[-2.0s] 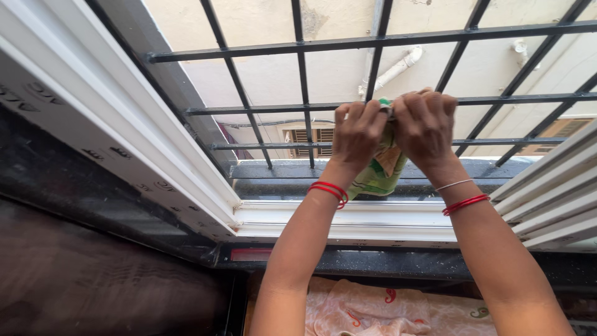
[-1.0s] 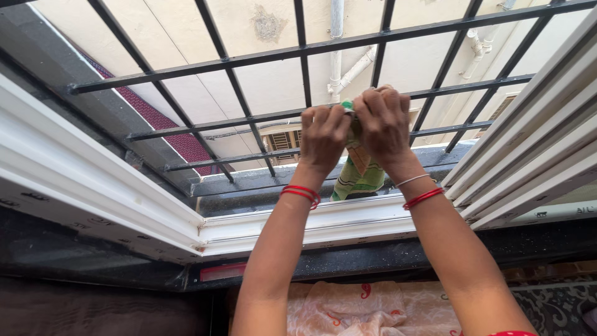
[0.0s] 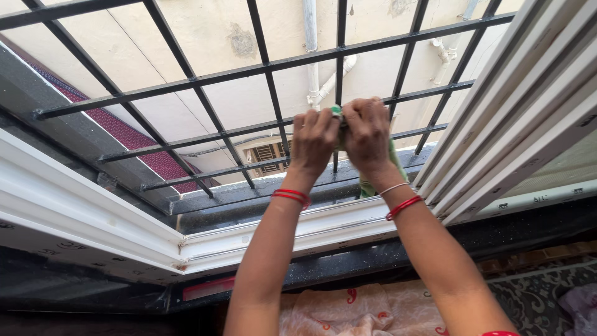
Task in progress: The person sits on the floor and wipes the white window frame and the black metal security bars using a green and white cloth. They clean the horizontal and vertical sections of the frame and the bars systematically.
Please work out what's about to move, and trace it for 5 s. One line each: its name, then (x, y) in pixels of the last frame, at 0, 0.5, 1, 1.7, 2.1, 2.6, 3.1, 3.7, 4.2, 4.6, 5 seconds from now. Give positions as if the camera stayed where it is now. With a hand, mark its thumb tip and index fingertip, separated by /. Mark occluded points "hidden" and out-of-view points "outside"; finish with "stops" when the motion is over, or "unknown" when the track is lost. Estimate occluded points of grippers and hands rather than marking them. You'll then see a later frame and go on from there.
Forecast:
green patterned cloth: (343, 135) (395, 108) (417, 68) (410, 123) (440, 101) (440, 105) (408, 119) (359, 119) (377, 112) (344, 125) (292, 134)
left hand: (332, 124)/(331, 126) (393, 70)/(393, 59) (399, 59)/(402, 54) (421, 63)/(427, 45) (400, 62)/(400, 52) (394, 65)/(393, 45) (410, 62)/(416, 41) (347, 65)/(351, 42) (358, 67)/(363, 47) (319, 75)/(321, 56) (267, 82)/(264, 64)
right hand: (342, 118)/(344, 110) (423, 63)/(431, 45) (434, 65)/(456, 34) (436, 39)/(450, 35) (405, 43)/(424, 36) (404, 51)/(415, 38) (420, 48)/(437, 35) (364, 60)/(362, 44) (376, 52)/(380, 44) (342, 57)/(342, 45) (276, 75)/(274, 65)

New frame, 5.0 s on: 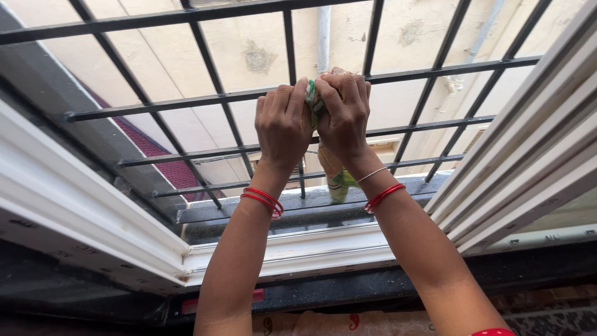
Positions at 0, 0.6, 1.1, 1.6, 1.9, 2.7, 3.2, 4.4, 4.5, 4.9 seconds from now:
green patterned cloth: (326, 151) (352, 136) (293, 150) (322, 142) (260, 152) (272, 145) (217, 165) (163, 179) (139, 173) (158, 177)
left hand: (307, 98)/(306, 80) (322, 95)/(324, 73) (275, 102)/(275, 84) (288, 100)/(287, 83) (221, 108)/(217, 88) (244, 104)/(238, 82) (172, 120)/(156, 99) (78, 135)/(70, 126) (58, 147)/(57, 126) (52, 160)/(93, 127)
right hand: (317, 92)/(316, 82) (357, 87)/(351, 73) (299, 93)/(292, 78) (323, 88)/(319, 76) (260, 91)/(257, 84) (265, 92)/(259, 85) (190, 113)/(187, 108) (75, 124)/(69, 117) (56, 125)/(44, 113) (77, 126)/(90, 119)

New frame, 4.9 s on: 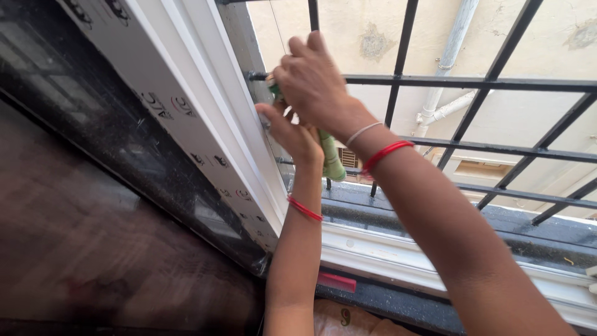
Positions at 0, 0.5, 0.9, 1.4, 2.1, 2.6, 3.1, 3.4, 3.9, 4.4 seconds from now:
green patterned cloth: (328, 147) (347, 129) (342, 116) (343, 116) (344, 124) (395, 133) (415, 122) (417, 130) (427, 125) (418, 135)
left hand: (260, 110)/(290, 89) (308, 78)/(304, 62) (321, 43)/(309, 20) (320, 62)/(314, 48) (326, 69)/(322, 54) (378, 87)/(373, 69) (406, 38)/(401, 24) (398, 61)/(390, 71) (419, 49)/(410, 20) (410, 70)/(403, 61)
right hand: (284, 85)/(294, 81) (349, 73)/(353, 67) (333, 20)/(332, 13) (330, 51)/(337, 61) (340, 58)/(343, 64) (418, 75)/(420, 65) (419, 25)/(418, 37) (407, 50)/(417, 65) (437, 44)/(444, 8) (420, 65)/(426, 61)

